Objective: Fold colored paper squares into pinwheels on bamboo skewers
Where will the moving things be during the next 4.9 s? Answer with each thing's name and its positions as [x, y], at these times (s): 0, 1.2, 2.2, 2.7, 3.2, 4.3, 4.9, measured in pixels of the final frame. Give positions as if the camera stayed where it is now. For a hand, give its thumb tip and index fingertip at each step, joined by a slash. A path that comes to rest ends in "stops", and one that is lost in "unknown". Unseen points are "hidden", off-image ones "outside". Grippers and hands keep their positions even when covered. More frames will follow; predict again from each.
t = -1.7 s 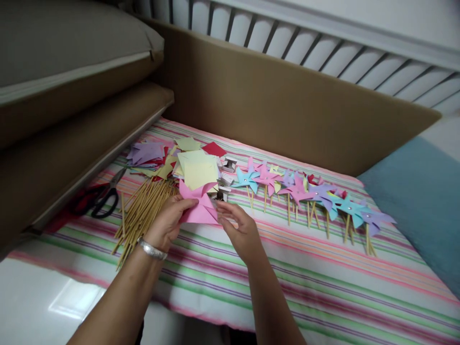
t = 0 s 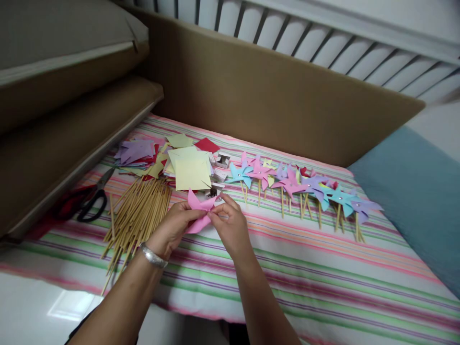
pink paper pinwheel: [201, 211] [162, 191] [174, 200] [174, 204] [182, 204] [206, 207] [203, 208]
small metal pin: hidden hidden [219, 228] [218, 230] [220, 214] [213, 211] [210, 212]
left hand: [211, 212]/[210, 209] [165, 192]/[165, 187] [178, 201]/[176, 198] [178, 204]/[176, 205] [188, 205]/[185, 205] [215, 207]/[214, 203] [212, 209]/[211, 204]
right hand: [211, 213]/[211, 214] [211, 194]/[210, 193] [228, 223]/[224, 227] [220, 231]/[214, 229] [223, 216]/[218, 216] [216, 211]/[213, 212] [214, 211]/[212, 213]

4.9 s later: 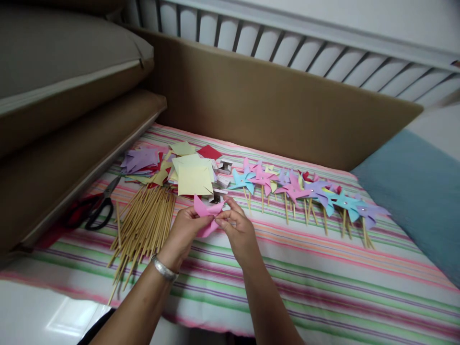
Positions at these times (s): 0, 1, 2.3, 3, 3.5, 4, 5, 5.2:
pink paper pinwheel: [208, 215] [212, 219] [214, 221] [211, 220] [128, 184] [127, 182] [219, 223] [217, 224]
left hand: [217, 216]/[216, 211] [219, 219]/[218, 216] [220, 221]/[217, 221] [220, 221]/[220, 216] [134, 185]/[128, 183] [128, 186]/[124, 182] [217, 217]/[219, 217] [212, 217]/[216, 215]
right hand: [218, 218]/[216, 220] [217, 220]/[220, 221] [220, 222]/[223, 221] [218, 221]/[224, 218] [178, 217]/[177, 218] [167, 214]/[171, 217] [222, 211]/[222, 212] [219, 213]/[220, 214]

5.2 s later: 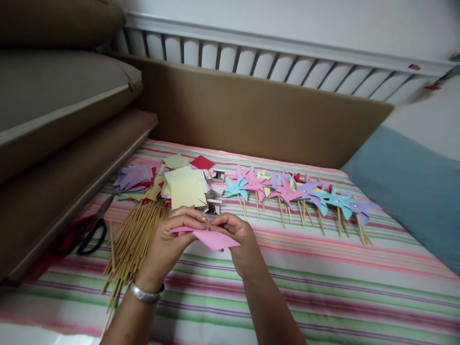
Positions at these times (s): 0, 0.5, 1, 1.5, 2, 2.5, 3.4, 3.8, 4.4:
pink paper pinwheel: [208, 238] [204, 237] [204, 237] [204, 236] [204, 237] [204, 238] [202, 238] [201, 237] [197, 235]
right hand: [210, 225]/[212, 226] [206, 227]/[207, 228] [206, 227]/[207, 229] [207, 227]/[206, 229] [205, 228]/[205, 229] [203, 231]/[204, 231] [204, 231]/[203, 231] [207, 231]/[203, 230] [207, 226]/[203, 223]

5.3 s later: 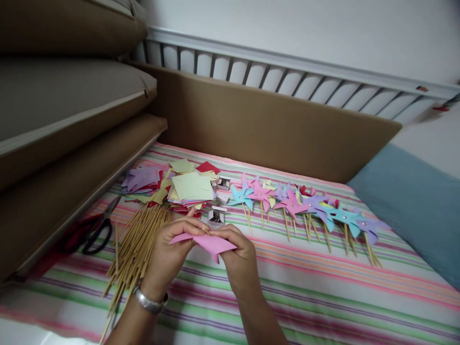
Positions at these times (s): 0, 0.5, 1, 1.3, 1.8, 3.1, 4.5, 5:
pink paper pinwheel: [208, 244] [207, 244] [210, 238] [208, 243] [205, 246] [189, 220] [306, 199] [348, 212]
bamboo skewer: hidden hidden hidden hidden hidden [212, 239] [307, 223] [353, 238]
right hand: [216, 242]/[208, 234] [213, 237]/[208, 233] [212, 235]/[209, 229] [210, 238]/[205, 234] [210, 239]/[204, 235] [221, 252]/[218, 252] [303, 232]/[299, 233] [344, 245]/[346, 244]

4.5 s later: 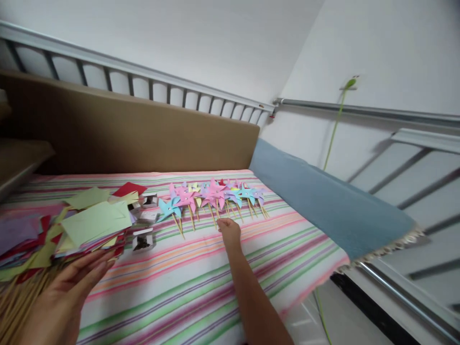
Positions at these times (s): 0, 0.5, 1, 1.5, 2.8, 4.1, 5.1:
pink paper pinwheel: [214, 194] [243, 192] [242, 194] stops
bamboo skewer: [218, 213] [249, 209] [249, 209] [248, 216] stops
pale green paper square: [97, 222] [97, 222] [97, 222] [97, 222] [97, 222] [88, 221] [85, 228]
right hand: [220, 220]/[219, 222] [248, 216]/[250, 214] [247, 217]/[248, 216] [246, 226]/[246, 225] [128, 195]/[132, 190] [105, 235]/[96, 230] [97, 236]/[98, 227]

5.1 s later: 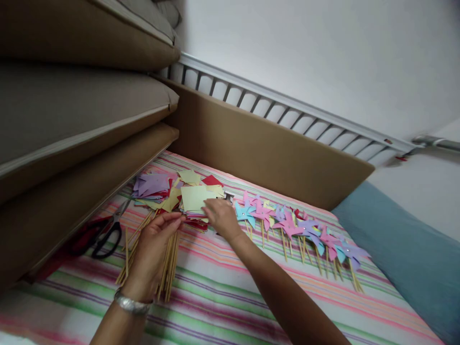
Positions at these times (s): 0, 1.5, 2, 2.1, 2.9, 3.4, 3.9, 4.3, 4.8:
yellow slit paper square: [214, 193] [224, 241] [227, 248] [230, 248] [231, 261] [243, 248] [254, 235] [240, 235] [226, 224]
left hand: [182, 218]/[180, 214] [214, 233]/[218, 233] [231, 238]/[226, 230] [233, 240]/[228, 231] [235, 252]/[233, 246] [244, 259]/[249, 258] [226, 242]/[223, 231] [234, 243]/[234, 241] [230, 239]/[230, 241]
right hand: [205, 207]/[204, 201] [239, 244]/[232, 243] [243, 246]/[239, 245] [247, 248]/[243, 243] [254, 246]/[254, 236] [244, 259]/[240, 239] [267, 253]/[263, 247] [248, 260]/[242, 255] [234, 255]/[232, 250]

